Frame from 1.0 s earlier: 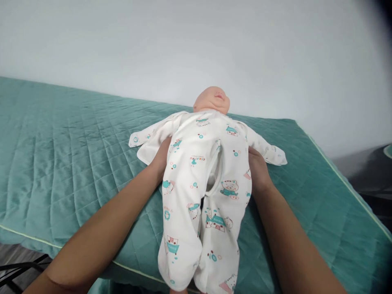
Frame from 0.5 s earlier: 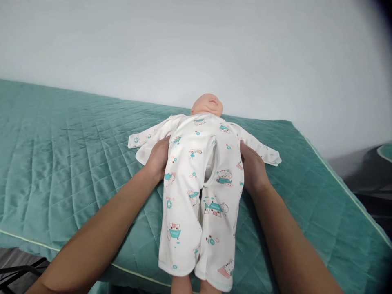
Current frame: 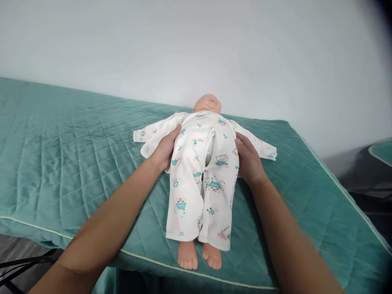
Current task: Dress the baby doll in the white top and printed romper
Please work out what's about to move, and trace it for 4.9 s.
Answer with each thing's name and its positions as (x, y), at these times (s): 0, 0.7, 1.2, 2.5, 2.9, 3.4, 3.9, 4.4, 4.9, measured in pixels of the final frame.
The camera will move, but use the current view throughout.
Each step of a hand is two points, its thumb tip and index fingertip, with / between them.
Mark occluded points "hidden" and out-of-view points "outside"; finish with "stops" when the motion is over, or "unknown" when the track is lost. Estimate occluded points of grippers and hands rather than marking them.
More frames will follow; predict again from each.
baby doll: (204, 151) (204, 169) (204, 169) (204, 169) (204, 169) (204, 169) (203, 160) (206, 157) (205, 156)
white buttoned baby top: (205, 118) (204, 127) stops
printed romper pants: (203, 171) (201, 184) (202, 191) (203, 193) (201, 190) (200, 189) (200, 177) stops
left hand: (182, 123)/(192, 130) (170, 243)/(177, 226) (169, 263)/(174, 260) (196, 274)/(204, 267) (164, 256)/(167, 238) (156, 263)/(161, 261) (176, 174)/(182, 168) (187, 179)/(194, 167) (185, 174)/(186, 168)
right hand: (235, 137)/(229, 132) (206, 261)/(196, 237) (204, 254)/(193, 250) (236, 286)/(235, 293) (207, 278)/(201, 263) (202, 279)/(192, 279) (224, 181)/(219, 173) (223, 180)/(217, 173) (230, 185)/(229, 189)

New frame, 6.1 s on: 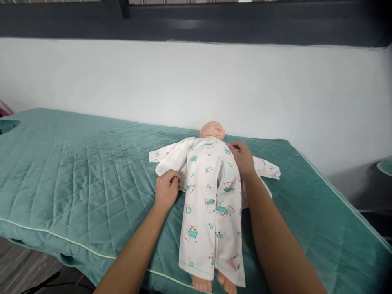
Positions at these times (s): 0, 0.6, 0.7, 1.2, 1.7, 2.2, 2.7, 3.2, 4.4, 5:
white buttoned baby top: (211, 147) (211, 147) (211, 147) (204, 148) (199, 153) (198, 155) (198, 157) (197, 156) (219, 161) (213, 167)
left hand: (174, 178)/(180, 181) (174, 177)/(180, 180) (174, 177)/(180, 180) (173, 176)/(180, 178) (173, 176)/(180, 178) (171, 175)/(177, 176) (169, 173)/(165, 164) (163, 172)/(162, 165) (218, 168)/(224, 159) (202, 165)/(209, 161)
right hand: (228, 143)/(228, 146) (230, 148)/(231, 153) (230, 147)/(231, 152) (207, 138)/(207, 140) (184, 135)/(190, 135) (193, 145)/(190, 138) (187, 142)/(179, 139) (190, 134)/(186, 136) (248, 168)/(259, 175) (223, 164)/(223, 166)

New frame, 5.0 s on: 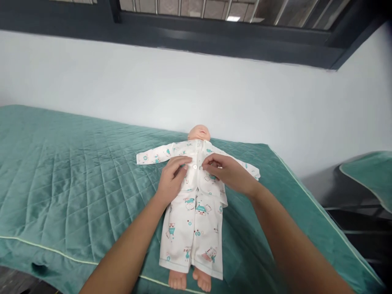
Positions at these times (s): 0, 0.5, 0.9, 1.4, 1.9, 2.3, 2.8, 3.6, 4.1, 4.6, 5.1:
left hand: (187, 165)/(194, 162) (173, 160)/(177, 159) (160, 161)/(164, 152) (138, 156)/(144, 145) (150, 174)/(156, 163) (167, 193)/(169, 189) (165, 195)/(166, 190) (160, 265)/(166, 254) (156, 281)/(162, 281) (192, 279)/(207, 266) (195, 293)/(205, 290)
right hand: (205, 164)/(206, 167) (205, 148)/(205, 142) (198, 160)/(198, 146) (240, 171)/(246, 166) (235, 181)/(236, 171) (218, 203)/(219, 191) (226, 206)/(223, 190) (196, 278)/(189, 260) (195, 289)/(185, 288) (217, 280)/(214, 268) outside

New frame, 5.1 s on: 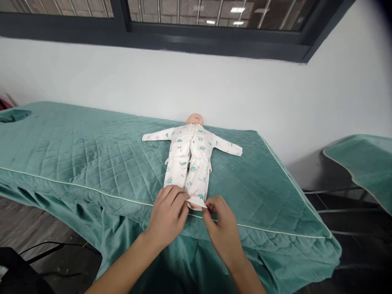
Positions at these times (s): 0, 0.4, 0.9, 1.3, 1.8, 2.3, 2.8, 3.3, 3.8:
white buttoned baby top: (192, 143) (192, 143) (194, 149) stops
left hand: (185, 200)/(190, 199) (170, 176)/(174, 173) (191, 122)/(193, 124) (195, 120)/(194, 121) (195, 122)/(197, 124) (196, 122)/(197, 123) (195, 122)/(196, 121) (197, 122)/(197, 121) (196, 125)/(198, 120)
right hand: (205, 206)/(203, 208) (210, 199)/(205, 195) (200, 123)/(203, 127) (195, 123)/(200, 129) (201, 125)/(199, 128) (198, 123)/(196, 125) (199, 123)/(196, 122) (197, 126)/(195, 124) (196, 127)/(196, 125)

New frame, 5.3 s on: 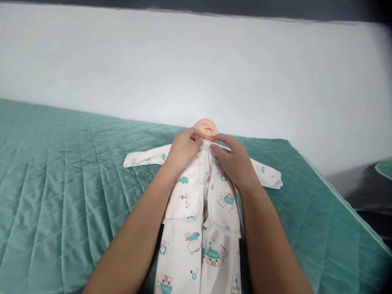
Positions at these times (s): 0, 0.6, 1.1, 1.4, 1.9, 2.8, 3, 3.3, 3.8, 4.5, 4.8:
left hand: (201, 140)/(205, 138) (203, 163)/(201, 162) (210, 161)/(209, 164) (208, 161)/(208, 163) (206, 163)/(206, 161) (206, 163)/(210, 157) (205, 163)/(210, 156) (207, 164)/(210, 156) (206, 163)/(210, 158) (203, 166)/(206, 158) (202, 162)/(204, 161)
right hand: (214, 145)/(212, 140) (210, 163)/(214, 168) (213, 164)/(215, 172) (214, 165)/(211, 165) (209, 168)/(208, 163) (206, 176)/(205, 158) (205, 176)/(205, 156) (203, 177)/(204, 155) (203, 176)/(203, 156) (220, 164)/(216, 160) (217, 166)/(216, 170)

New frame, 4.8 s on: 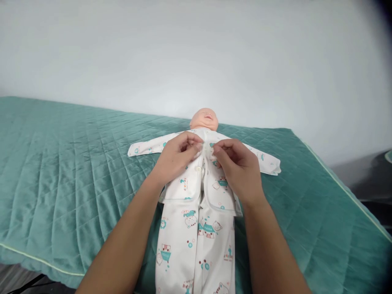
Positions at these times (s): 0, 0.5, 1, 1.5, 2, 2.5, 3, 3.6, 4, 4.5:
left hand: (200, 146)/(202, 145) (202, 171)/(197, 173) (208, 166)/(204, 170) (207, 169)/(201, 169) (210, 169)/(199, 169) (206, 170)/(203, 166) (204, 169)/(202, 166) (202, 169)/(204, 165) (197, 172)/(205, 165) (197, 175)/(203, 165)
right hand: (214, 149)/(214, 154) (205, 176)/(221, 185) (207, 168)/(209, 179) (207, 164)/(211, 181) (208, 160)/(210, 167) (208, 161)/(209, 167) (207, 161)/(208, 168) (202, 172)/(206, 170) stops

